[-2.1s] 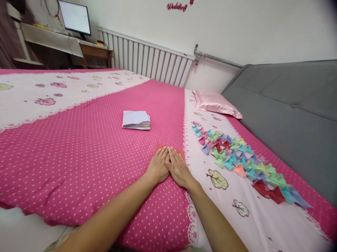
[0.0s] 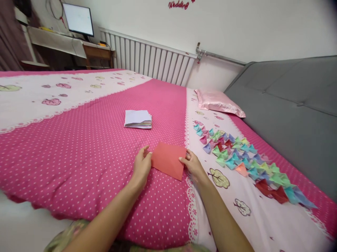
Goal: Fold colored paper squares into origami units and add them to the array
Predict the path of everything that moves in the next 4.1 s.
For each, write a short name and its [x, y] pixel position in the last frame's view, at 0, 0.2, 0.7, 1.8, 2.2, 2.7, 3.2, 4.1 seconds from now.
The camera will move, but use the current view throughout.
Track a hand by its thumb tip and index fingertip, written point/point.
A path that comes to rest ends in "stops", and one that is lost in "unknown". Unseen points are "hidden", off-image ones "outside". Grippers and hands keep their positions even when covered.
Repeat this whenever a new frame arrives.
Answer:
red origami paper square: [168, 160] [167, 156] [166, 156] [171, 163] [173, 171] [170, 157] [167, 163] [162, 143]
left hand: [150, 153]/[149, 145] [148, 152]/[146, 145] [158, 148]/[163, 151] [174, 163]/[178, 165] [177, 169]/[179, 174] [161, 152]/[164, 157] [161, 152]/[163, 158] [155, 147]/[162, 150]
right hand: [179, 157]/[181, 148] [179, 155]/[179, 148] [181, 153]/[181, 145] [174, 156]/[173, 150] [177, 154]/[177, 153] [185, 150]/[185, 149] [177, 156]/[175, 154] [178, 155]/[175, 148]

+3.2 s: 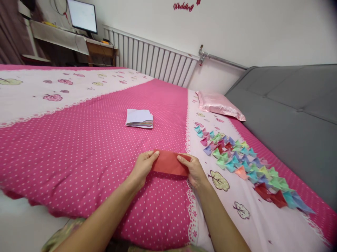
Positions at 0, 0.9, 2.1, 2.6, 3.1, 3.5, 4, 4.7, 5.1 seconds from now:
red origami paper square: [171, 163] [167, 143] [164, 149] [166, 151] [165, 150] [166, 152] [167, 150] [170, 151] [171, 153]
left hand: [164, 152]/[165, 158] [158, 147]/[165, 150] [164, 152]/[170, 151] [171, 161]/[173, 157] [171, 159]/[171, 158] [170, 162]/[167, 166] [164, 155]/[163, 159] [159, 147]/[166, 148] [164, 154]/[170, 150]
right hand: [179, 157]/[177, 154] [181, 156]/[177, 148] [175, 159]/[173, 156] [174, 159]/[180, 152] [175, 157]/[175, 160] [174, 158]/[174, 158] [176, 157]/[174, 155] [177, 160]/[182, 144] [174, 161]/[172, 156]

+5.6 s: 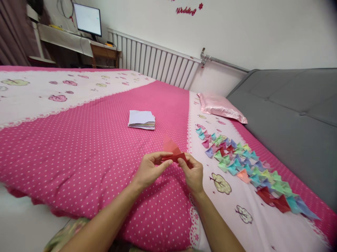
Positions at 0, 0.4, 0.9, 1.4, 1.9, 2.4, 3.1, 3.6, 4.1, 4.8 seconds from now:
red origami paper square: [173, 152] [175, 153] [176, 152] [170, 148] [170, 158] [177, 169] [177, 169] [179, 166] [180, 166] [176, 167]
left hand: [172, 161]/[173, 154] [172, 160]/[173, 149] [173, 160]/[173, 163] [167, 153]/[167, 158] [167, 153]/[167, 161] [172, 160]/[170, 168] [170, 160]/[169, 168] [172, 159]/[169, 169] [172, 160]/[172, 156] [169, 168]/[175, 153]
right hand: [179, 158]/[177, 159] [180, 159]/[187, 158] [176, 161]/[177, 159] [178, 159]/[180, 157] [182, 160]/[179, 157] [189, 156]/[184, 154] [183, 158]/[182, 155] [171, 167]/[172, 157] [175, 162]/[174, 156] [179, 164]/[176, 154]

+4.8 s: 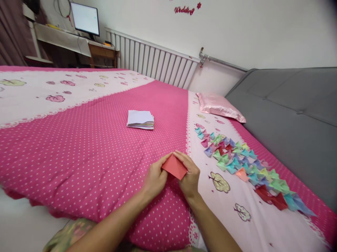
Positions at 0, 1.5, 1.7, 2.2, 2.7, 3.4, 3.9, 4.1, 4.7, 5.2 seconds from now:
red origami paper square: [174, 167] [174, 171] [174, 171] [170, 162] [168, 163] [164, 161] [164, 161] [164, 161] [165, 163] [170, 165]
left hand: [168, 168]/[174, 153] [175, 162]/[178, 172] [175, 161]/[177, 169] [166, 153]/[172, 156] [167, 156]/[171, 158] [162, 152]/[165, 154] [162, 152]/[166, 156] [162, 152]/[166, 156] [164, 154]/[168, 158] [166, 154]/[174, 161]
right hand: [177, 164]/[174, 153] [179, 158]/[176, 160] [178, 158]/[175, 159] [177, 159]/[176, 160] [175, 160]/[175, 159] [174, 168]/[171, 157] stops

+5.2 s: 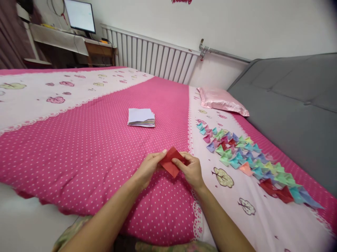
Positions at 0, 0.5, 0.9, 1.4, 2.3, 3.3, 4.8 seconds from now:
red origami paper square: [172, 162] [175, 163] [174, 162] [173, 167] [175, 165] [167, 160] [180, 144]
left hand: [168, 152]/[176, 158] [175, 158]/[178, 159] [174, 157]/[177, 159] [173, 156]/[176, 163] [173, 154]/[175, 162] [171, 155]/[172, 155] [168, 157]/[164, 144]
right hand: [174, 159]/[173, 157] [176, 158]/[183, 150] [179, 155]/[182, 150] [174, 161]/[172, 153] [180, 155]/[179, 157] [172, 163]/[174, 152] [186, 151]/[186, 151]

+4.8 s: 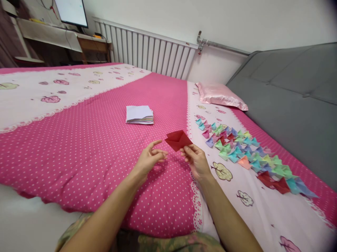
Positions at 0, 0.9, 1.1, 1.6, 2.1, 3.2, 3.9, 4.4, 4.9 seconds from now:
red origami paper square: [178, 140] [174, 155] [172, 156] [171, 156] [172, 156] [175, 155] [174, 155] [172, 157] [173, 159]
left hand: [167, 154]/[163, 141] [167, 149]/[170, 149] [166, 151]/[169, 149] [166, 151]/[168, 149] [166, 151]/[169, 149] [171, 165]/[175, 151] [173, 160]/[175, 152] [173, 154]/[172, 153] [174, 157]/[174, 157]
right hand: [184, 147]/[185, 147] [182, 155]/[180, 147] [184, 158]/[179, 148] [182, 157]/[179, 148] [183, 155]/[179, 149] [176, 156]/[175, 150] [178, 154]/[176, 151] [175, 155]/[177, 149] [175, 155]/[175, 153]

